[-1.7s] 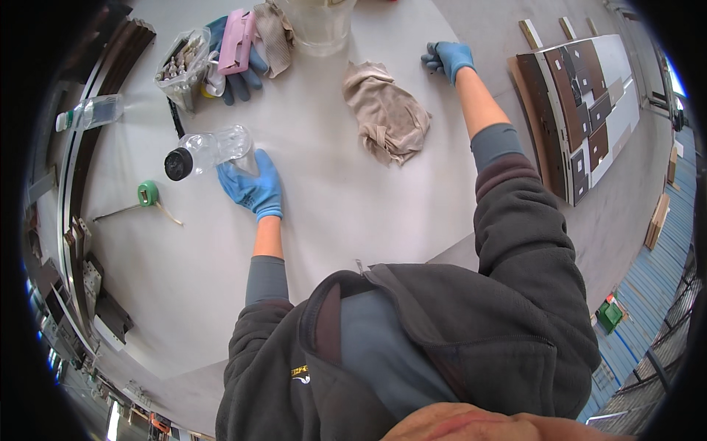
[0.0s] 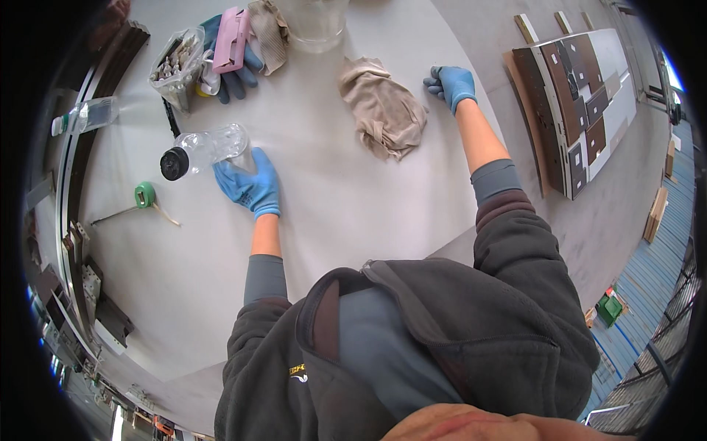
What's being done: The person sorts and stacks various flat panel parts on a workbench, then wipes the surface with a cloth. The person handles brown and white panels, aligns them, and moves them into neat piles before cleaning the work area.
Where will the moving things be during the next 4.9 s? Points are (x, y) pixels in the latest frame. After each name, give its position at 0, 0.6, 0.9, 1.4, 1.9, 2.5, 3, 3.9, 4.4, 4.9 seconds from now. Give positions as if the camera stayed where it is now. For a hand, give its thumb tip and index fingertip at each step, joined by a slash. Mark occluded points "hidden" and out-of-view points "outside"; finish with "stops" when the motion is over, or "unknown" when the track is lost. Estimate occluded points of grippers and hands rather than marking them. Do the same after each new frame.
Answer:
beige cloth rag: (383, 108) (383, 108) (383, 108) (388, 90) (420, 38) (305, 210) (384, 121) (492, 132) (287, 291) (508, 157)
left hand: (257, 150)/(222, 152) (257, 150)/(223, 152) (256, 149)/(224, 150) (254, 150)/(224, 150) (258, 150)/(225, 155) (218, 173)/(211, 162) (233, 313)/(224, 317) (248, 304)/(234, 317) stops
right hand: (432, 65)/(427, 72) (449, 59)/(448, 59) (516, 52)/(499, 60) (350, 139)/(348, 109) (395, 65)/(392, 38) (295, 247)/(281, 235) (367, 154)/(368, 128) (467, 135)/(476, 119) (296, 315)/(283, 311) (485, 149)/(505, 144)

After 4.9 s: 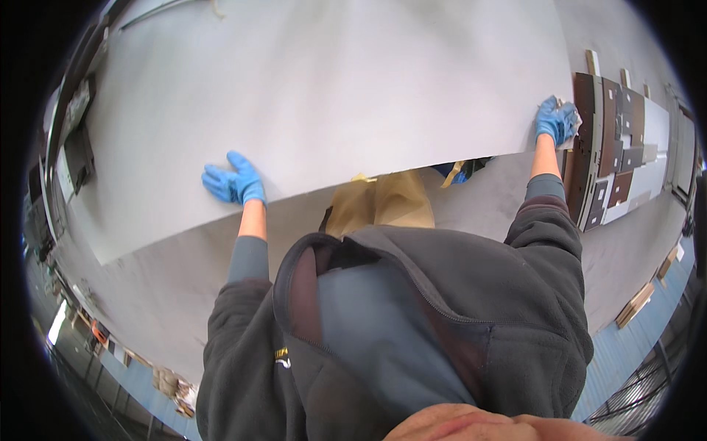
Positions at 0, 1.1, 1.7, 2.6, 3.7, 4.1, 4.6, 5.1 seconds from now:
beige cloth rag: (566, 121) (511, 98) (415, 87) (414, 96) (414, 96) (414, 96) (408, 95) (398, 88)
left hand: (233, 152)/(210, 165) (236, 208)/(243, 211) (241, 188)/(244, 199) (241, 184)/(243, 185) (247, 178)/(248, 180) (259, 174)/(279, 182) (375, 175)/(376, 157) (305, 219)/(268, 219)
right hand: (552, 95)/(569, 102) (487, 109)/(497, 90) (384, 144)/(383, 117) (349, 193)/(351, 193) (390, 153)/(382, 168) (384, 188)/(377, 182) (406, 93)/(419, 54) (395, 133)/(390, 97)

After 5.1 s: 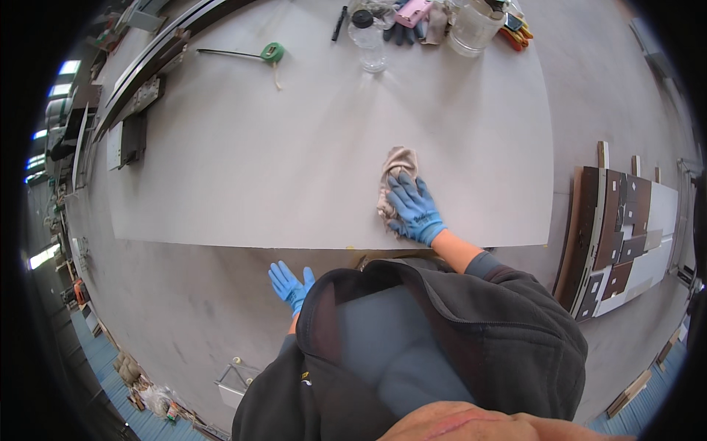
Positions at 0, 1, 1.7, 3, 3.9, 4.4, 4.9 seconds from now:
beige cloth rag: (398, 185) (428, 84) stops
left hand: (307, 271)/(279, 261) (306, 287)/(291, 296) (259, 217)/(227, 216) (259, 215)/(232, 213) (194, 310)/(196, 297) (170, 324)/(172, 319) (150, 299)/(152, 291)
right hand: (390, 220)/(392, 191) (368, 128)/(384, 101) (290, 94)/(285, 69) (286, 115)/(273, 99) (170, 306)/(176, 319) (158, 322)/(154, 329) (142, 296)/(148, 286)

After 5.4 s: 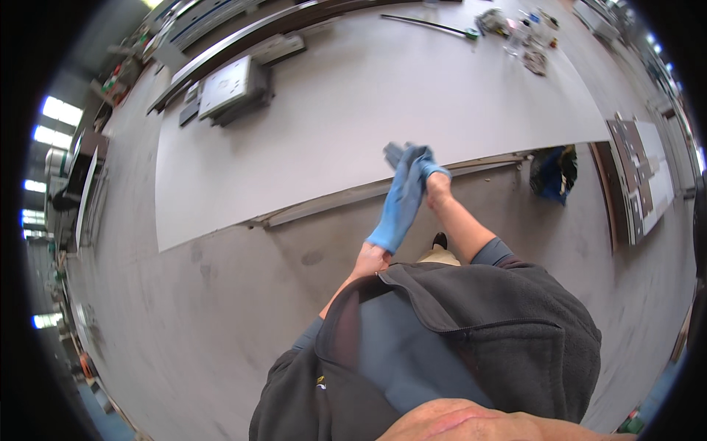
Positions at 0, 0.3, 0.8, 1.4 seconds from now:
left hand: (401, 226)/(398, 202) (465, 205)/(452, 182) (524, 165)/(516, 138) (492, 55)/(493, 51)
right hand: (422, 156)/(409, 146) (503, 142)/(494, 131) (527, 128)/(518, 124) (558, 87)/(552, 81)

